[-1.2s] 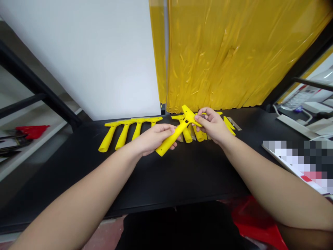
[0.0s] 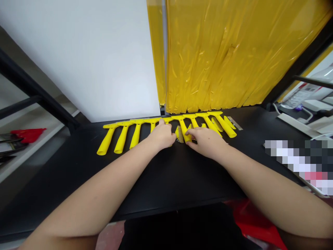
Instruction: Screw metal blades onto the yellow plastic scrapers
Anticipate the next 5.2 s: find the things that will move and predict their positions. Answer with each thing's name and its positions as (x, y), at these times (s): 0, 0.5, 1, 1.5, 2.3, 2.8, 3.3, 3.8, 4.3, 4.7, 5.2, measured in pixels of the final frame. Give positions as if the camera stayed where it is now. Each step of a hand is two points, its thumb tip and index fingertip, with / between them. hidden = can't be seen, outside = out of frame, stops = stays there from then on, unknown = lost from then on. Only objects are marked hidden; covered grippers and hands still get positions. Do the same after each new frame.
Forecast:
yellow plastic scraper: (168, 124) (170, 131) stops
yellow plastic scraper: (153, 126) (153, 126) (153, 126) (153, 135) (144, 146) (174, 153) (178, 166) stops
small screwdriver: hidden hidden hidden hidden (206, 115) (205, 123) (192, 140) stops
left hand: (174, 134)/(171, 130) (178, 142)/(174, 131) (156, 126)/(154, 126) (159, 136)/(158, 134) (153, 148)/(148, 145) (159, 159)/(169, 150) (168, 171)/(178, 164) (174, 168)/(174, 166) stops
right hand: (189, 141)/(186, 137) (190, 141)/(186, 137) (189, 140)/(186, 132) (197, 119)/(199, 120) (203, 109)/(202, 116) (215, 103)/(209, 114) (188, 131)/(190, 138) (188, 134)/(191, 139) (187, 137)/(191, 141) (186, 139)/(191, 141) (187, 143)/(197, 130)

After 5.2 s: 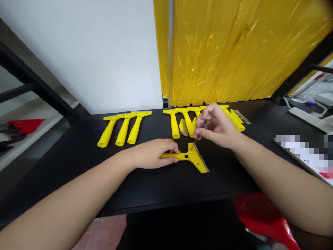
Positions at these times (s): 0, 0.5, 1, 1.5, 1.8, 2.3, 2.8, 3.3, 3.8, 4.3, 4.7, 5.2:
yellow plastic scraper: (182, 156) (181, 156) (182, 156) (182, 157) (182, 156) (181, 156) (180, 155) (177, 154) (176, 153) stops
small screwdriver: (201, 132) (201, 133) (199, 133) (198, 130) (196, 131) (195, 131) (195, 130) (192, 132) (191, 134) (195, 130) (202, 131) (199, 140)
left hand: (177, 161)/(178, 159) (177, 160)/(178, 158) (177, 161)/(177, 158) (177, 162)/(178, 159) (177, 161)/(178, 158) (176, 161)/(177, 158) (176, 160)/(176, 156) (173, 159)/(172, 156) (168, 159)/(167, 156) stops
right hand: (194, 135)/(204, 121) (193, 137)/(207, 125) (194, 127)/(206, 124) (200, 116)/(193, 120) (199, 114)/(199, 123) (197, 110)/(199, 121) (197, 113)/(198, 122) (196, 117)/(193, 123) (197, 115)/(198, 126) (198, 111)/(195, 126) (210, 109)/(206, 125) (202, 128)/(201, 137)

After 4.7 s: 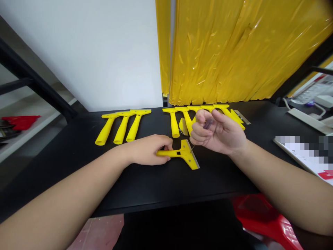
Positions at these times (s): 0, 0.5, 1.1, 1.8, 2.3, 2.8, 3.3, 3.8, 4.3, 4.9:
small screwdriver: (203, 130) (200, 139) (198, 141) (196, 149) (197, 149) (197, 149) (199, 147) (201, 141) (197, 141) (194, 147)
right hand: (212, 107)/(207, 124) (203, 127)/(202, 136) (200, 137)/(201, 139) (198, 152)/(202, 146) (200, 153)/(203, 146) (200, 150)/(202, 144) (203, 140)/(194, 143) (204, 131)/(197, 140) (200, 128)/(198, 135) (199, 125)/(202, 147)

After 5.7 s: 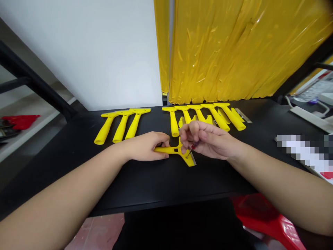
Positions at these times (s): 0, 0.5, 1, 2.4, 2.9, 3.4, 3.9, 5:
yellow plastic scraper: (172, 150) (172, 150) (172, 150) (171, 151) (163, 149) (162, 148) (162, 147) (163, 153)
small screwdriver: (193, 147) (193, 147) (199, 138) (203, 131) (199, 132) (196, 140) (213, 129) (197, 140)
metal scraper blade: hidden hidden hidden hidden hidden (187, 145) (199, 139) (212, 158)
left hand: (169, 157)/(163, 151) (169, 156)/(163, 151) (169, 156)/(162, 151) (168, 158)/(161, 153) (161, 156)/(157, 153) (162, 155)/(157, 153) (160, 155)/(159, 149) (168, 152)/(168, 155)
right hand: (199, 132)/(199, 142) (198, 132)/(195, 147) (198, 125)/(198, 149) (206, 108)/(195, 134) (189, 145)/(190, 138) (183, 151)/(188, 147) (197, 142)/(205, 136) (189, 150)/(179, 136)

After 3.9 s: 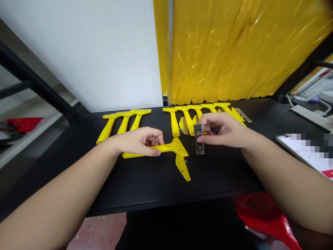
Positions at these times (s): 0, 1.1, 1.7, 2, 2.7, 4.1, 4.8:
yellow plastic scraper: (163, 148) (164, 153) (164, 154) (164, 154) (150, 139) (253, 134) (230, 127)
small screwdriver: (213, 130) (198, 140) (193, 142) (193, 144) (207, 146) hidden hidden
yellow plastic clamp plate: (183, 168) (183, 168) (183, 168) (183, 168) (183, 168) (174, 153) (153, 138)
metal scraper blade: (199, 140) (213, 158) (213, 158) (213, 158) (199, 152) (182, 149) (166, 141)
left hand: (161, 156)/(160, 149) (168, 153)/(169, 156) (169, 150)/(173, 150) (170, 151)/(174, 149) (165, 141)/(162, 139) (199, 175)/(194, 154) (167, 155)/(173, 144)
right hand: (197, 142)/(206, 136) (190, 151)/(180, 136) (182, 153)/(177, 138) (182, 157)/(176, 139) (202, 154)/(200, 150) (250, 156)/(243, 152) (229, 143)/(229, 144)

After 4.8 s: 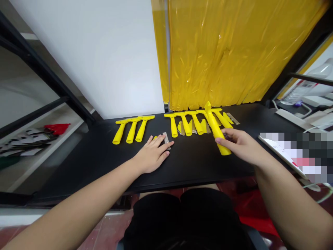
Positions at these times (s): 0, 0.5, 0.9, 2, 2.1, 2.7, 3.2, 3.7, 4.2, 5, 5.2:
yellow plastic scraper: (215, 127) (204, 107) (198, 101) (204, 107) (204, 107) (202, 107) (202, 107) (201, 108) (200, 110) (154, 120) (153, 123)
yellow plastic clamp plate: (156, 138) (155, 133) (158, 125) (161, 129) (161, 129) (161, 130) (163, 129) (165, 131) stops
metal scraper blade: (166, 140) (163, 129) (164, 128) (167, 125) stops
left hand: (168, 151)/(173, 143) (167, 138)/(168, 136) (169, 129)/(170, 126) (165, 135)/(162, 127) (165, 134)/(162, 127) (162, 136)/(161, 130) (168, 133)/(164, 128) (169, 133)/(169, 128) (168, 130)/(168, 125) (157, 118)/(153, 117) (155, 124)/(154, 118)
right hand: (214, 139)/(216, 141) (201, 116)/(204, 118) (194, 108)/(199, 110) (199, 111)/(203, 113) (199, 111)/(203, 113) (199, 112)/(202, 114) (198, 112)/(202, 114) (198, 111)/(202, 114) (197, 113)/(201, 115) (175, 134)/(176, 132) (174, 138)/(174, 135)

